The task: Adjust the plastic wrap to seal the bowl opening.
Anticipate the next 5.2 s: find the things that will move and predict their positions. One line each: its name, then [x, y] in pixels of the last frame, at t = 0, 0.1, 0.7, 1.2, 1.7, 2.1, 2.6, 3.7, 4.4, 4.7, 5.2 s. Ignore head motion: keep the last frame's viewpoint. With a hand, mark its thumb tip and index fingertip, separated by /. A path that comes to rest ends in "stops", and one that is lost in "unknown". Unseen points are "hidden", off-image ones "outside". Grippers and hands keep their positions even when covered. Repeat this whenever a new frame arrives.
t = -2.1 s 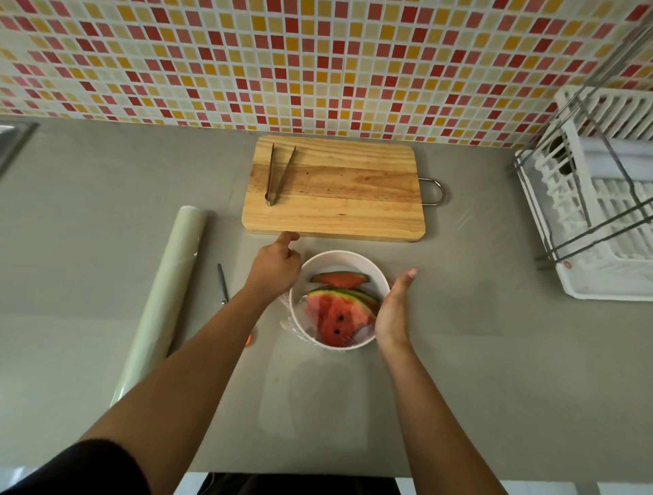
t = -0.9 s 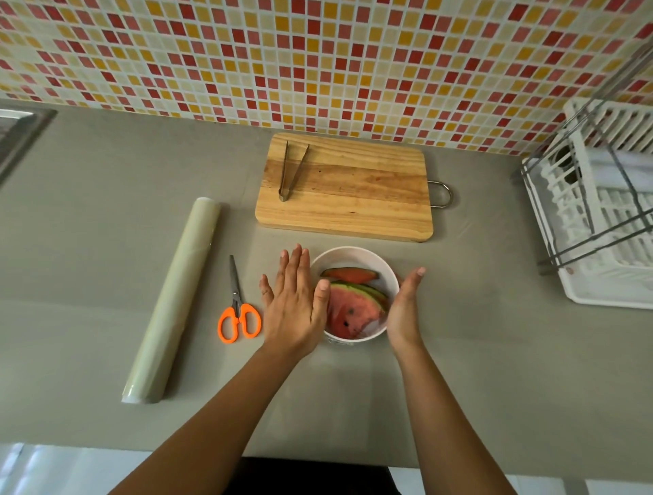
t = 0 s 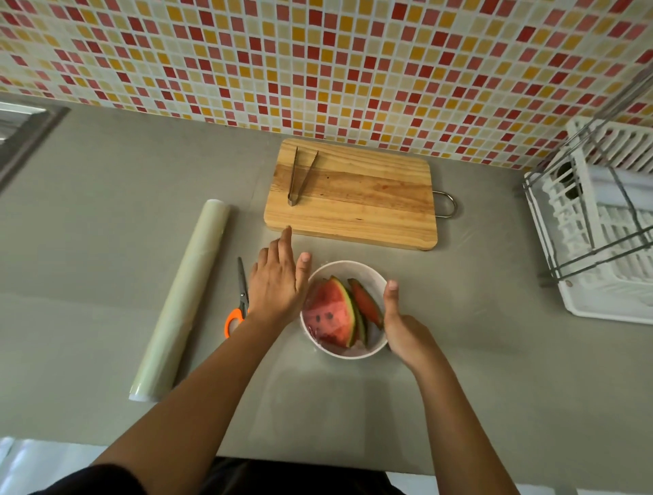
left hand: [303, 249]/[286, 228] [284, 243]/[292, 267] [329, 262]/[337, 280] [306, 262]/[316, 278] [315, 263]/[324, 283] [308, 255]/[314, 272] [300, 258]/[328, 285] [302, 256]/[311, 271] [322, 267]/[322, 271] [326, 274]/[326, 280] [257, 255]/[276, 249]
right hand: [392, 282]/[376, 335] [399, 263]/[381, 314] [364, 254]/[356, 276] [361, 253]/[357, 266] [369, 252]/[361, 263] [371, 252]/[362, 261] [370, 251]/[361, 260] [384, 256]/[371, 261] [383, 278]/[374, 254] [380, 272]/[365, 265] [435, 256]/[414, 245]

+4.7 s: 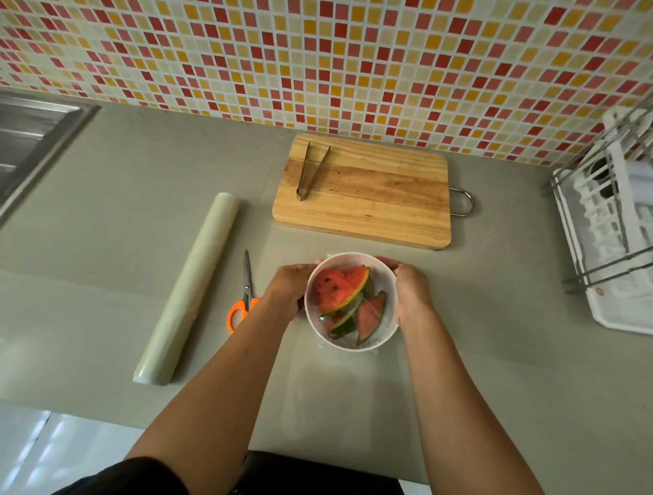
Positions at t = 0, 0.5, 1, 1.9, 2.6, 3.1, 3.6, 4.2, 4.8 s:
white bowl of watermelon slices: [353, 301] [355, 301] [354, 301] [355, 301] [357, 302] [351, 300] [351, 294] [351, 294] [353, 275]
clear plastic wrap sheet: [353, 300] [355, 300] [354, 300] [356, 300] [357, 301] [351, 299] [351, 293] [351, 293] [353, 274]
left hand: [330, 270]/[330, 276] [259, 248]/[280, 243] [293, 273]/[304, 257] [319, 237]/[350, 258] [302, 260]/[327, 267] [296, 259]/[322, 284] [278, 269]/[315, 288] [286, 261]/[308, 255] [295, 247]/[313, 238]
right hand: [387, 270]/[370, 263] [441, 255]/[420, 242] [425, 255]/[372, 254] [408, 245]/[360, 263] [404, 238]/[361, 259] [388, 231]/[373, 288] [411, 239]/[379, 256] [419, 257]/[398, 263] [415, 240]/[395, 228]

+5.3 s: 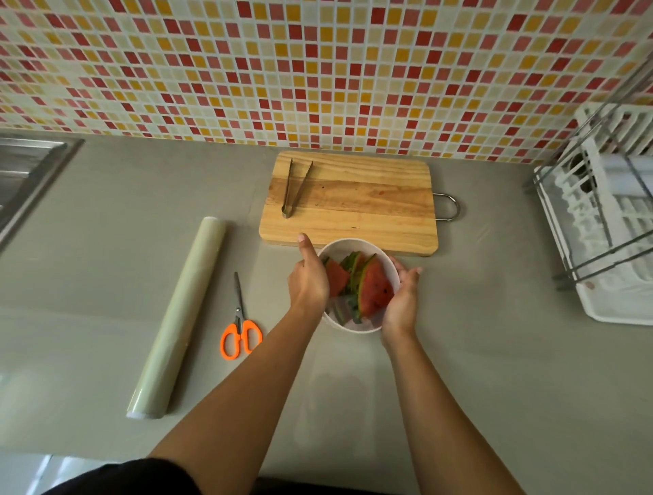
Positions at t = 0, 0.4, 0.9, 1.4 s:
white bowl of watermelon slices: [356, 286] [350, 287] [339, 290] [339, 290]
clear plastic wrap sheet: [356, 285] [350, 286] [339, 289] [339, 289]
left hand: [298, 236]/[317, 257] [283, 246]/[313, 278] [258, 259]/[302, 271] [256, 253]/[294, 272]
right hand: [416, 266]/[382, 256] [414, 258]/[374, 252] [434, 267]/[388, 259] [419, 278]/[381, 274]

